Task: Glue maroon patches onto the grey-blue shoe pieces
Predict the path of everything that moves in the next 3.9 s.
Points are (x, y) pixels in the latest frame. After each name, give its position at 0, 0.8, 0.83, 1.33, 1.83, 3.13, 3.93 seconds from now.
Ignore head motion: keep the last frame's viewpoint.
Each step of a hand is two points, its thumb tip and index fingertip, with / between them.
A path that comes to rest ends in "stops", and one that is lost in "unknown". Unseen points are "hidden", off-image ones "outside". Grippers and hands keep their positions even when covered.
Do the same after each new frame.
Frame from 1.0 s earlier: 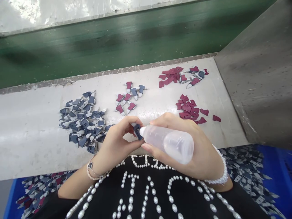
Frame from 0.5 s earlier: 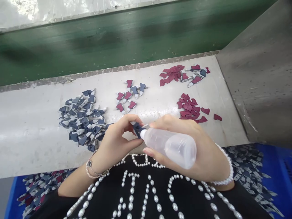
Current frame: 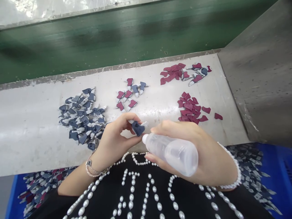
translucent plastic glue bottle: (172, 153) (182, 151) (181, 149) (177, 142) (201, 142) hidden hidden
grey-blue shoe piece: (138, 128) (135, 126) (135, 126) (137, 127) (133, 132) (135, 122) (132, 124)
maroon patch: hidden hidden hidden hidden hidden (177, 120) (142, 134)
left hand: (141, 134)/(140, 123) (141, 130)/(137, 121) (141, 131)/(137, 121) (142, 132)/(138, 121) (145, 142)/(130, 126) (146, 127)/(135, 119) (139, 126)/(130, 121)
right hand: (146, 156)/(152, 142) (150, 156)/(161, 143) (150, 155)/(162, 142) (150, 145)/(159, 135) (163, 153)/(165, 123) (177, 121)/(174, 122) (144, 136)/(146, 143)

